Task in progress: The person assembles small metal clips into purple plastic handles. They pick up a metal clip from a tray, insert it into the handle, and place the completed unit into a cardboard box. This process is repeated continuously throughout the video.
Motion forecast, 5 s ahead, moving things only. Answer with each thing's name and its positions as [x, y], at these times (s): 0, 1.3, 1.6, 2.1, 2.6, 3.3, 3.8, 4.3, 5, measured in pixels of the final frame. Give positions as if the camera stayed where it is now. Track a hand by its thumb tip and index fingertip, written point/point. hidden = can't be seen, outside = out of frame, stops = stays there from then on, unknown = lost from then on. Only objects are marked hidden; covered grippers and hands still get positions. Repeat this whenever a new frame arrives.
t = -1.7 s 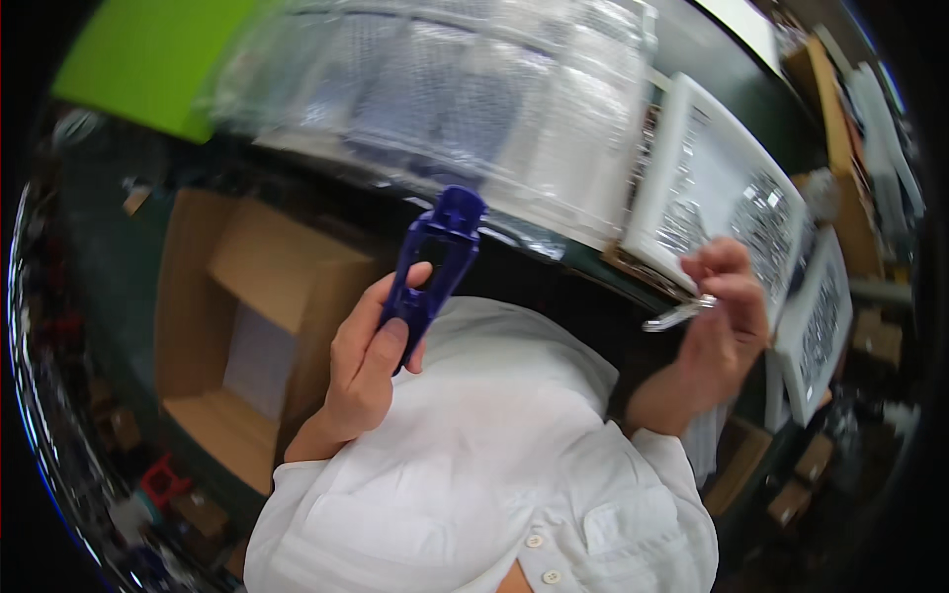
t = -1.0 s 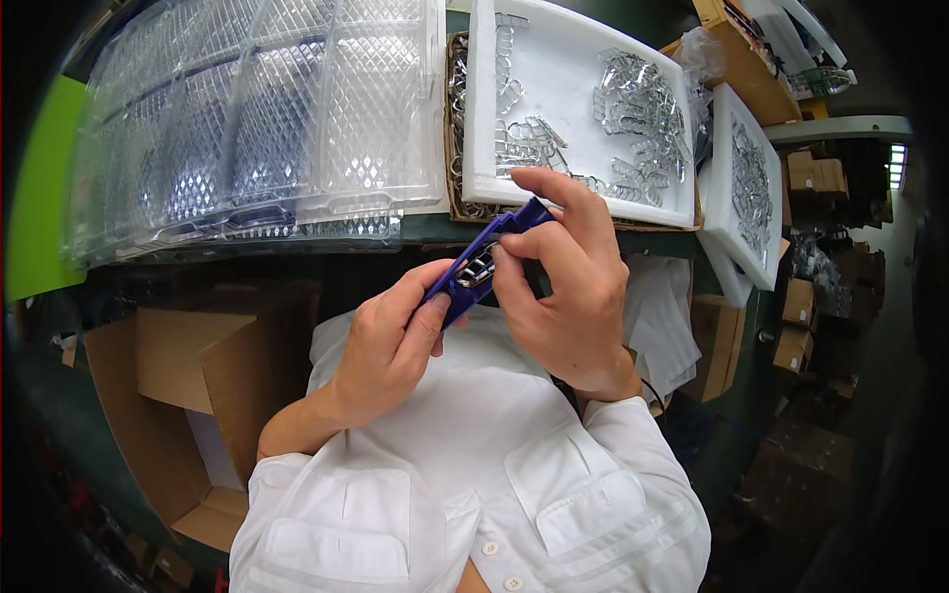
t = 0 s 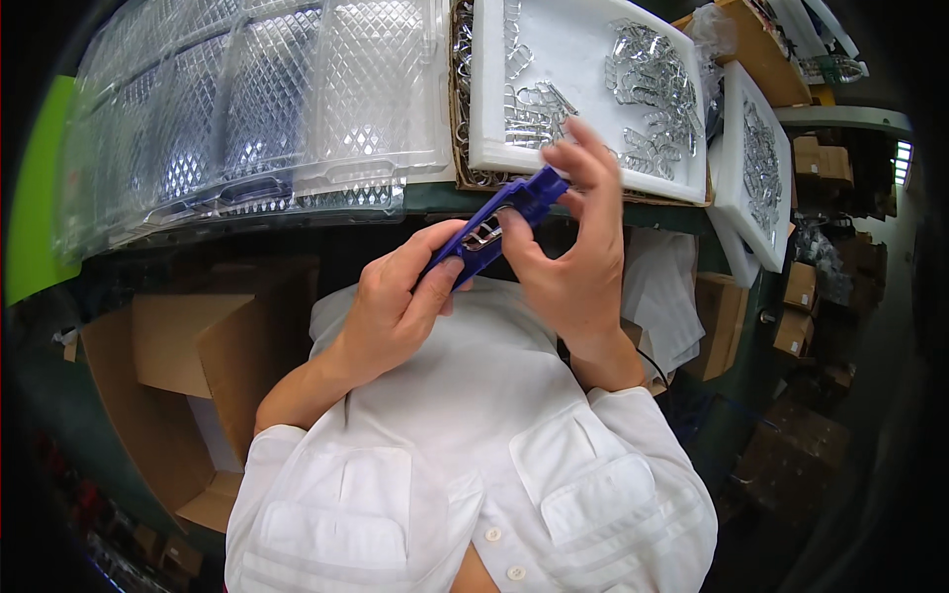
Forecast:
purple plastic handle: [486, 233] [525, 273] [533, 261] [535, 259] [543, 248] [555, 252] [536, 227] [515, 231] [479, 211]
small metal clip: [483, 233] [543, 271] [547, 253] [544, 253] [554, 248] [559, 266] [538, 237] [504, 235] hidden
left hand: [454, 263]/[468, 228] [491, 321]/[499, 245] [506, 312]/[515, 241] [509, 303]/[529, 265] [512, 293]/[516, 218] [527, 282]/[524, 265] [509, 246]/[506, 231] [495, 230]/[502, 242] [454, 205]/[497, 196]
right hand: [521, 208]/[541, 168] [558, 242]/[574, 213] [565, 233]/[573, 201] [568, 238]/[569, 206] [589, 248]/[583, 171] [562, 263]/[587, 204] [543, 258]/[558, 191] [523, 269]/[525, 244] [741, 167]/[740, 153]

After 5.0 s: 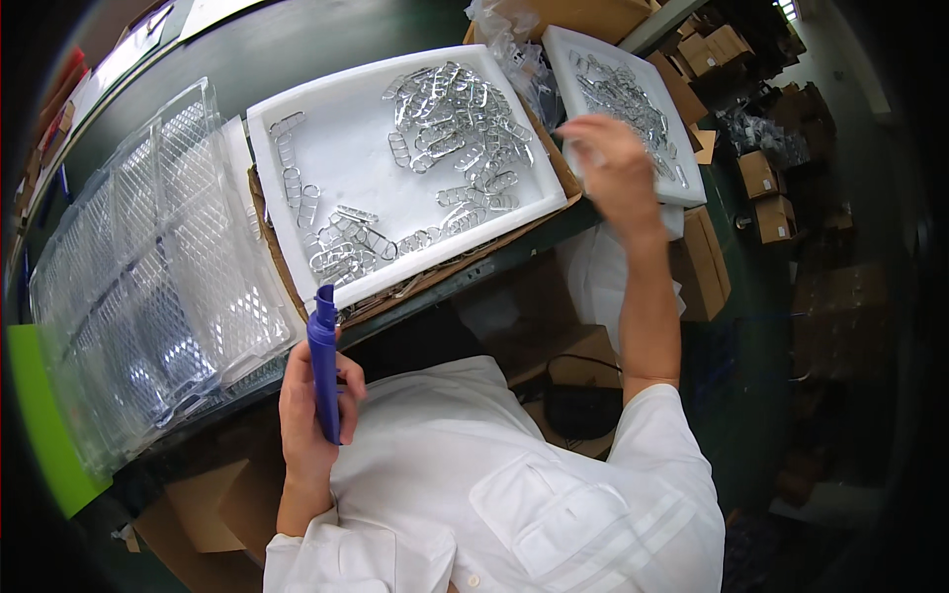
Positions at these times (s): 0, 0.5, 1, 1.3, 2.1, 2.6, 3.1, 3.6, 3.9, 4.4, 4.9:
purple plastic handle: [323, 365] [340, 370] [371, 364] [375, 369] [363, 371] [378, 370] [377, 371] [380, 391] [393, 378] [403, 377] [403, 379]
small metal clip: hidden hidden [379, 364] [363, 365] [356, 374] [379, 379] [383, 378] [388, 378] [396, 367] [406, 372] [407, 369]
left hand: [293, 379]/[341, 337] [298, 375]/[348, 349] [362, 398]/[371, 342] [362, 400]/[373, 350] [358, 403]/[368, 356] [370, 383]/[386, 378] [354, 425]/[354, 368] [377, 439]/[342, 397] [389, 433]/[370, 391] [407, 425]/[384, 393] [406, 429]/[353, 382]
right hand: [587, 143]/[578, 130] [522, 164]/[512, 155] [401, 347]/[391, 330] [389, 346]/[382, 334] [377, 342]/[374, 310] [384, 360]/[379, 327] [392, 347]/[394, 310] [398, 349]/[394, 317] [405, 341]/[396, 307] [414, 344]/[406, 311] [418, 337]/[406, 300]

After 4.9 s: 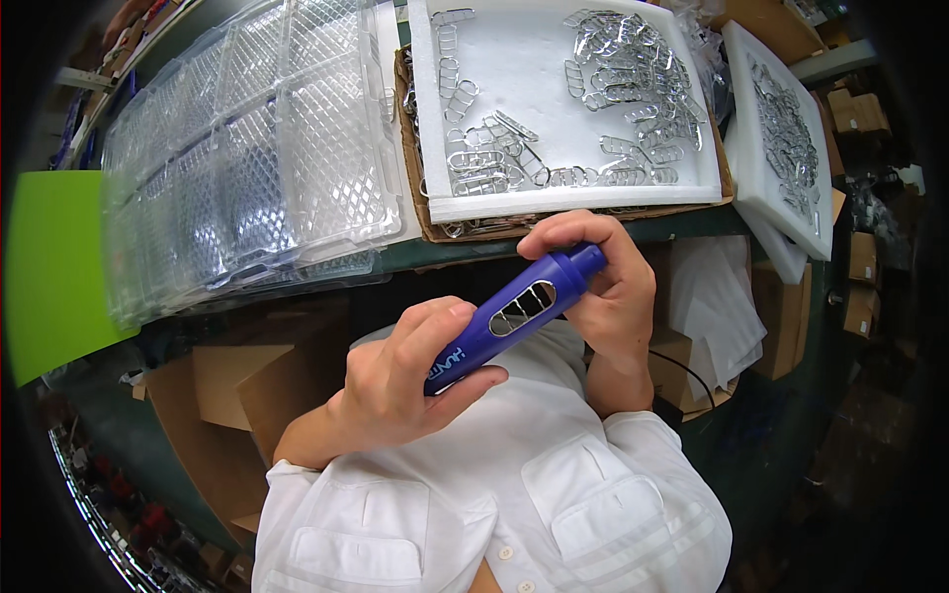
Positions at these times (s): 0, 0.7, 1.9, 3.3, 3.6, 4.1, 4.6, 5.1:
purple plastic handle: [513, 317] [509, 306] [487, 309] hidden hidden hidden hidden [225, 14]
small metal clip: [522, 308] [530, 302] [510, 288] hidden hidden hidden hidden hidden
purple plastic handle: hidden hidden hidden [327, 484] [327, 484] [324, 483] [292, 443] [194, 470]
left hand: [489, 371]/[464, 302] [496, 351]/[489, 310] [469, 340]/[457, 264] [348, 523]/[343, 522] [368, 483]/[360, 487] [345, 487]/[330, 482] [303, 436]/[301, 450] [200, 476]/[197, 459]
right hand: [541, 277]/[548, 232] [552, 272]/[553, 213] [547, 274]/[555, 212] [575, 114]/[564, 96] [601, 83]/[602, 61] [608, 78]/[609, 62] [623, 100]/[618, 80] [623, 141]/[626, 125]

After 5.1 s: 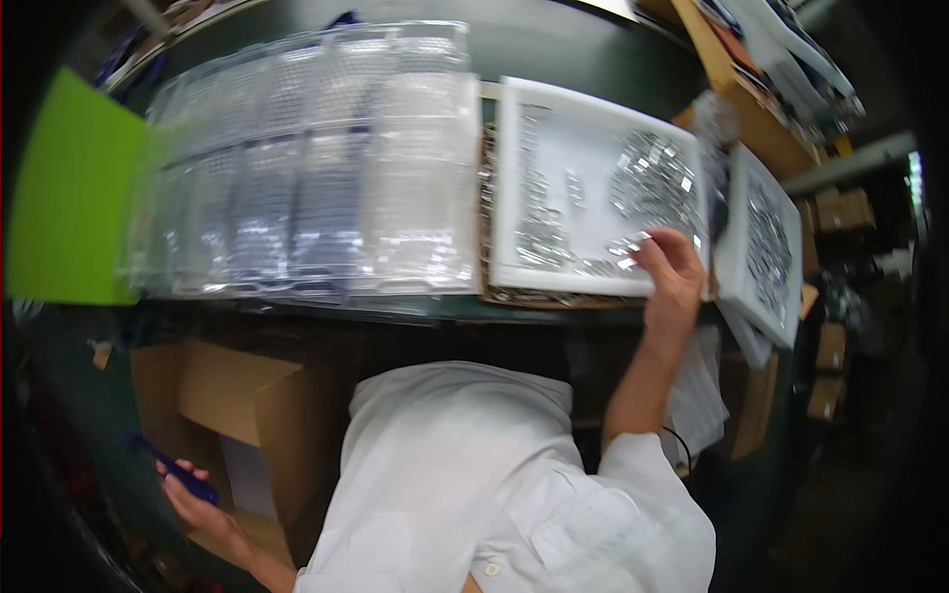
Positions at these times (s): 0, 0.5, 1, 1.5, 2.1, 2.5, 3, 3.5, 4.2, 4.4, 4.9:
purple plastic handle: [175, 468] [522, 339] [489, 299] [535, 289] [506, 321] [519, 323] [510, 327] [507, 332] [532, 361] [532, 356] outside
small metal clip: [635, 246] [588, 319] [535, 343] [563, 324] [555, 320] [517, 328] [506, 332] [527, 342] [559, 357] [564, 354] hidden
left hand: [175, 475]/[173, 457] [507, 345]/[533, 325] [502, 320]/[497, 284] [532, 333]/[534, 287] [496, 341]/[513, 312] [497, 361]/[521, 324] [490, 357]/[512, 322] [501, 346]/[515, 344] [508, 397]/[526, 335] [507, 391]/[533, 335] outside
right hand: [641, 243]/[645, 230] [608, 305]/[612, 290] [552, 351]/[561, 342] [566, 337]/[571, 304] [571, 318]/[581, 297] [538, 317]/[549, 312] [534, 315]/[545, 297] [515, 330]/[532, 306] [568, 342]/[594, 311] [578, 327]/[606, 287] [608, 292]/[619, 271]

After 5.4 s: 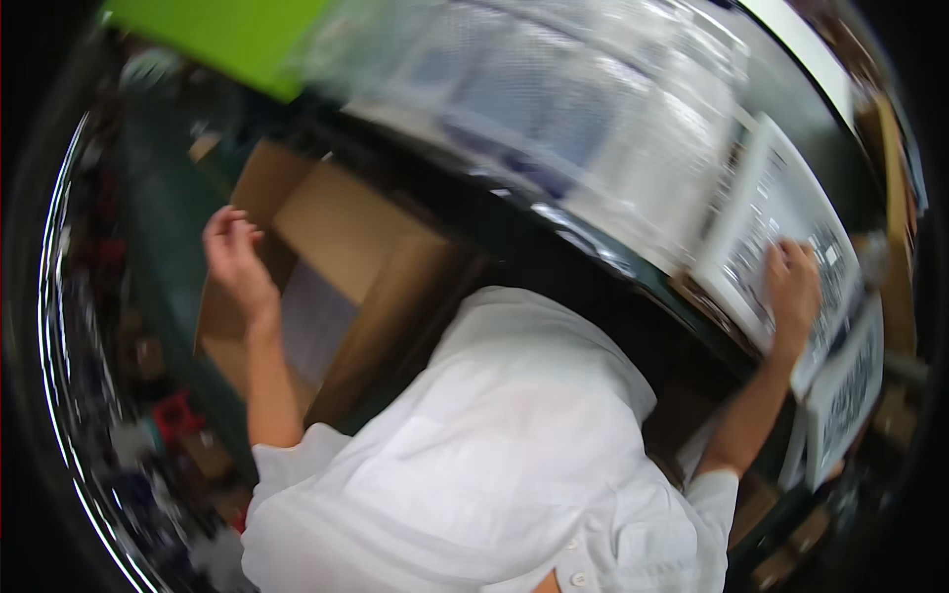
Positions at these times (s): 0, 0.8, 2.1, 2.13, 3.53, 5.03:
purple plastic handle: hidden [411, 275] [339, 250] [331, 250] [633, 335] [606, 344]
small metal clip: hidden hidden hidden hidden [665, 332] [672, 355]
open cardboard box: [326, 296] [307, 268] stops
left hand: [243, 222]/[236, 207] [387, 234]/[386, 212] [331, 241]/[339, 249] [318, 242]/[326, 248] [621, 350]/[665, 325] [654, 332]/[662, 349]
right hand: [777, 251]/[786, 245] [804, 264]/[805, 245] [789, 301]/[793, 290] [786, 298]/[791, 288] [685, 331]/[695, 336] [696, 339]/[707, 328]

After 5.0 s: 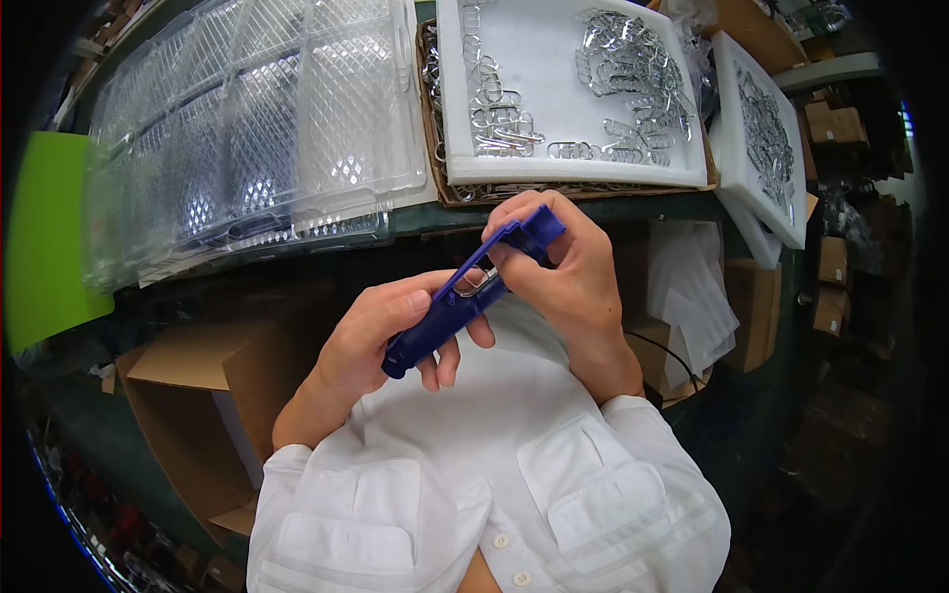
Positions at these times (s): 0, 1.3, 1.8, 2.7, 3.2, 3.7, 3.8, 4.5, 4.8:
purple plastic handle: [469, 291] [420, 175] outside outside outside outside outside hidden hidden
small metal clip: [477, 282] [492, 98] hidden hidden hidden hidden hidden hidden hidden
purple plastic handle: hidden hidden hidden [337, 465] [331, 468] [263, 408] [268, 404] [402, 289] [499, 279]
small metal clip: hidden hidden hidden hidden [637, 73] [660, 112] [651, 113] [529, 204] [506, 265]
open cardboard box: [220, 423] [220, 423] [220, 423] [271, 429] [229, 429] stops
left hand: [419, 286]/[476, 278] [451, 154]/[457, 83] outside [345, 481]/[336, 475] [329, 477]/[322, 465] [272, 410]/[267, 420] [275, 402]/[269, 413] [388, 316]/[399, 276] [480, 307]/[503, 265]
right hand: [493, 245]/[499, 223] [617, 210]/[626, 166] [657, 171]/[664, 150] [616, 53]/[627, 48] [642, 78]/[654, 74] [676, 122]/[674, 104] [667, 131]/[664, 111] [551, 197]/[559, 170] [530, 249]/[534, 231]

